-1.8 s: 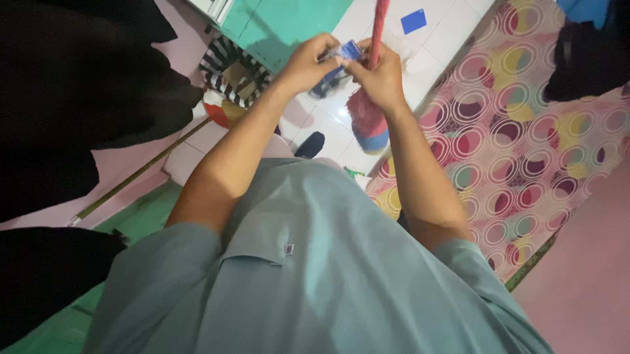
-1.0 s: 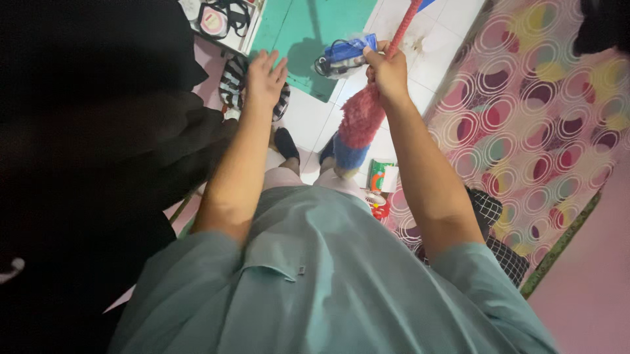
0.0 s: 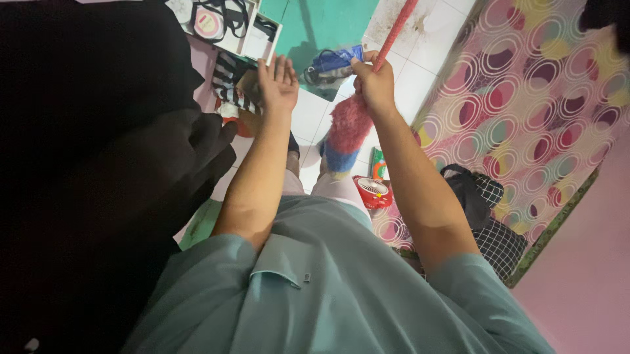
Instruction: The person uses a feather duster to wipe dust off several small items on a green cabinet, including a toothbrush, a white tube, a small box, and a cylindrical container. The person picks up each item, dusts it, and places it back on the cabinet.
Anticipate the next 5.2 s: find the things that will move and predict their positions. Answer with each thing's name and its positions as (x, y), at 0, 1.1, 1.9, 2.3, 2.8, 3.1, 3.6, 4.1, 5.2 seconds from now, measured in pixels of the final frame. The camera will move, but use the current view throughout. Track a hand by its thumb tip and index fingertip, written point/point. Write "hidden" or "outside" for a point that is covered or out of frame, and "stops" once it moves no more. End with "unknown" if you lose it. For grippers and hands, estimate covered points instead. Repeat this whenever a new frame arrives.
multicolored feather duster: (352, 118) (287, 116) (337, 113) (373, 116) (470, 27) (534, 3) outside outside outside
blue packet bundled with a cable: (333, 65) (274, 49) (269, 51) hidden hidden hidden hidden hidden hidden
small white organizer drawer: (262, 39) (274, 52) (270, 52) (273, 36) hidden hidden hidden hidden hidden
left hand: (260, 62)/(273, 55) (266, 75)/(269, 74) (311, 78)/(290, 53) (300, 52)/(281, 27) (358, 9)/outside outside outside outside outside
right hand: (354, 61)/(359, 64) (290, 57)/(282, 68) (348, 54)/(337, 65) (388, 72)/(376, 78) (504, 2)/outside outside outside outside outside

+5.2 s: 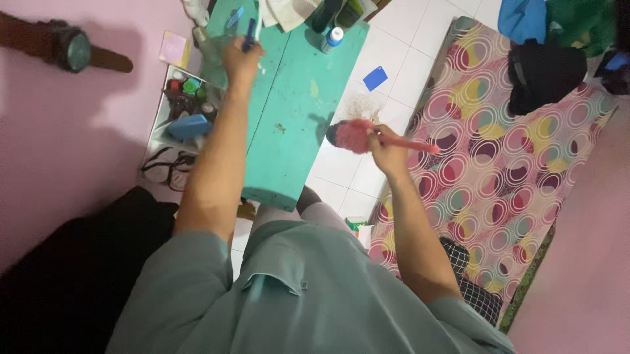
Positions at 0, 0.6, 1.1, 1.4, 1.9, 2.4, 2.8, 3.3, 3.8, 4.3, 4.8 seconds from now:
multicolored feather duster: (356, 136) (382, 144) (382, 155) (380, 155) (373, 174) (354, 170) (346, 149) (341, 126) (364, 134) (379, 147) (405, 122)
dark blue razor: (250, 35) (289, 146) (292, 169) (294, 160) (282, 196) (276, 237) (281, 217) (279, 209) (255, 174) (298, 115) (332, 73)
white and green razor: (256, 61) (298, 166) (294, 163) (298, 156) (277, 193) (288, 220) (283, 202) (274, 206) (256, 184) (301, 114) (337, 73)
left hand: (259, 44)/(258, 44) (299, 117)/(300, 118) (282, 105)/(286, 117) (301, 122)/(285, 126) (257, 131)/(272, 121) (269, 172)/(278, 154) (269, 165)/(276, 158) (275, 163)/(282, 169) (264, 151)/(270, 147) (304, 103)/(296, 112) (332, 73)/(328, 75)
right hand: (368, 133)/(370, 134) (402, 140)/(400, 140) (422, 154)/(404, 146) (416, 154)/(401, 152) (393, 164)/(381, 174) (386, 191)/(374, 186) (374, 185)/(366, 178) (365, 174)/(363, 153) (384, 180)/(385, 168) (394, 200)/(395, 189) (406, 173)/(404, 167)

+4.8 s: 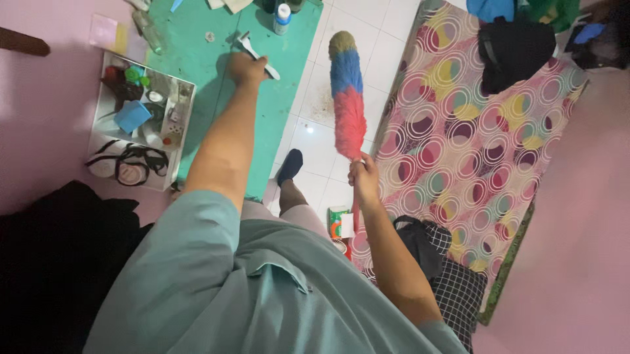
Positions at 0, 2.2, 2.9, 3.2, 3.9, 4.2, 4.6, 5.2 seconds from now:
multicolored feather duster: (348, 106) (363, 120) (316, 174) (295, 180) (293, 157) (408, 153) (348, 151) (352, 164)
dark blue razor: (252, 57) (209, 84) stops
white and green razor: (258, 56) (230, 69) stops
white and orange lotion tube: (139, 3) hidden (284, 68) (296, 69) (322, 72) (299, 94) (290, 120) (278, 127)
right hand: (355, 162)/(353, 155) (344, 183)/(347, 175) (307, 233)/(303, 234) (302, 251)/(304, 252) (334, 218)/(337, 213) (381, 211)/(379, 213) (362, 204)/(359, 206) (360, 213)/(357, 217)

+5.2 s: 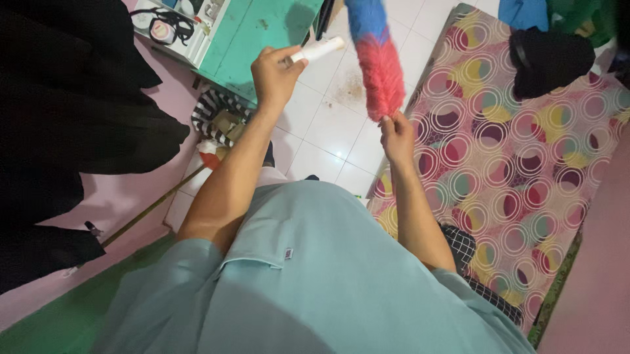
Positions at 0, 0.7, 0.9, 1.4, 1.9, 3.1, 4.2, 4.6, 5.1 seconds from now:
multicolored feather duster: (378, 61) (351, 83) (381, 64) (357, 62) (331, 69) (403, 79) (393, 66) (379, 78) (405, 58)
white and orange lotion tube: (315, 51) (318, 64) (334, 60) (318, 61) (307, 78) (346, 64) (328, 17) (318, 27) (321, 32)
left hand: (305, 64)/(298, 47) (313, 74)/(319, 67) (316, 75)/(321, 66) (306, 65)/(304, 70) (303, 70)/(300, 82) (325, 72)/(331, 82) (309, 31)/(313, 10) (297, 36)/(305, 33) (299, 44)/(308, 42)
right hand: (382, 118)/(379, 124) (386, 130)/(387, 135) (402, 129)/(401, 131) (374, 132)/(374, 132) (367, 130)/(367, 128) (394, 139)/(392, 141) (385, 127)/(384, 130) (384, 134)/(387, 139) (437, 111)/(439, 115)

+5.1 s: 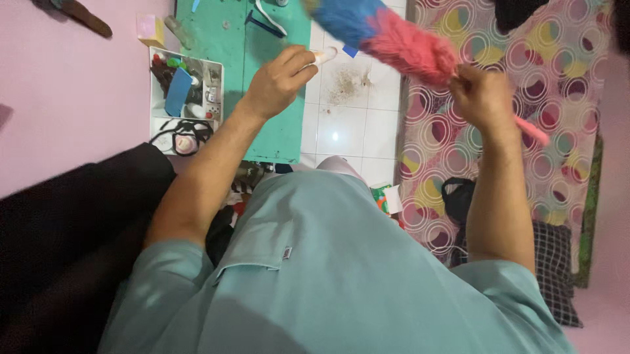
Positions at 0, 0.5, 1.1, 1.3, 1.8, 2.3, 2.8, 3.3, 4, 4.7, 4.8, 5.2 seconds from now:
multicolored feather duster: (402, 43) (381, 33) (419, 30) (396, 9) outside outside outside outside outside outside outside outside
white and orange lotion tube: (321, 56) (336, 48) (350, 40) (332, 25) (326, 6) (330, 8) (312, 7) (296, 13) (296, 5) outside outside outside
left hand: (303, 75)/(312, 70) (324, 67)/(330, 60) (335, 64)/(343, 56) (323, 43)/(317, 29) (307, 24)/(309, 28) (305, 30)/(313, 34) (290, 31)/(299, 36) (276, 31)/(284, 35) (288, 16)/(287, 16) outside outside outside
right hand: (451, 81)/(455, 84) (461, 49)/(466, 45) (472, 33)/(471, 29) (451, 42)/(451, 37) (411, 63)/(408, 59) (410, 58)/(409, 58) (374, 68)/(374, 72) (358, 69)/(359, 67) (378, 32)/(381, 33) outside outside outside

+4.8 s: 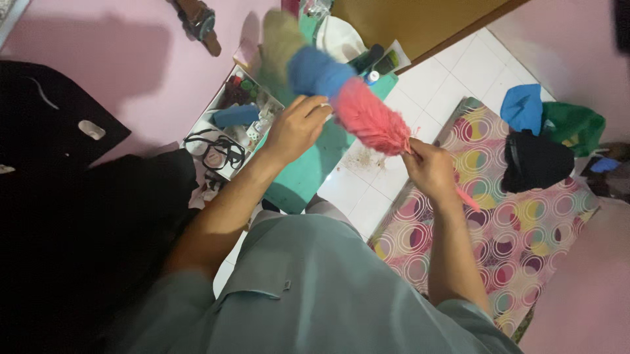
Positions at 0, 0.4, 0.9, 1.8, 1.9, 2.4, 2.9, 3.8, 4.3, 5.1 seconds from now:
multicolored feather duster: (356, 103) (371, 113) (390, 120) (384, 110) (381, 106) (387, 109) (372, 106) (381, 113) (375, 109) (368, 119)
left hand: (321, 120)/(328, 110) (322, 122)/(334, 113) (323, 127)/(336, 120) (324, 114)/(319, 101) (322, 112)/(315, 104) (312, 109)/(315, 117) (322, 113)/(325, 118) (319, 115)/(321, 118) (322, 112)/(314, 103) (314, 122)/(324, 116)
right hand: (404, 151)/(410, 150) (426, 148)/(429, 144) (450, 135)/(450, 133) (434, 150)/(439, 147) (428, 153)/(430, 148) (399, 170)/(399, 162) (388, 166)/(388, 164) (397, 166)/(398, 166) (396, 165)/(400, 166) (413, 160)/(421, 164)

